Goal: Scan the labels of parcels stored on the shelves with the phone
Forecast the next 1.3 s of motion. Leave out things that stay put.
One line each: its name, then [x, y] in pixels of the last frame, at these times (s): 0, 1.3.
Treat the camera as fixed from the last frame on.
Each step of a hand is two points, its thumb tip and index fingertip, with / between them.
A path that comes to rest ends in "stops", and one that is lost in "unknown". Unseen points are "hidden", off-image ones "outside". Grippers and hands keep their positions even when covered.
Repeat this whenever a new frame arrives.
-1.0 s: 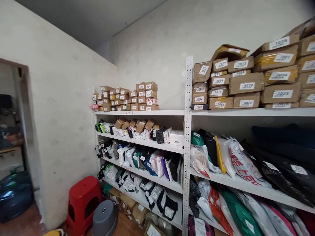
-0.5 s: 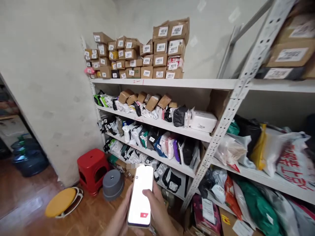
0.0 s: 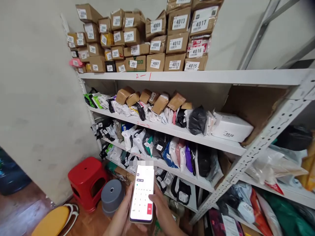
smartphone: [143, 193] [117, 166]
left hand: [132, 186]/[138, 177] [111, 161]/[120, 159]
right hand: [149, 194]/[145, 180] [117, 171]/[122, 158]

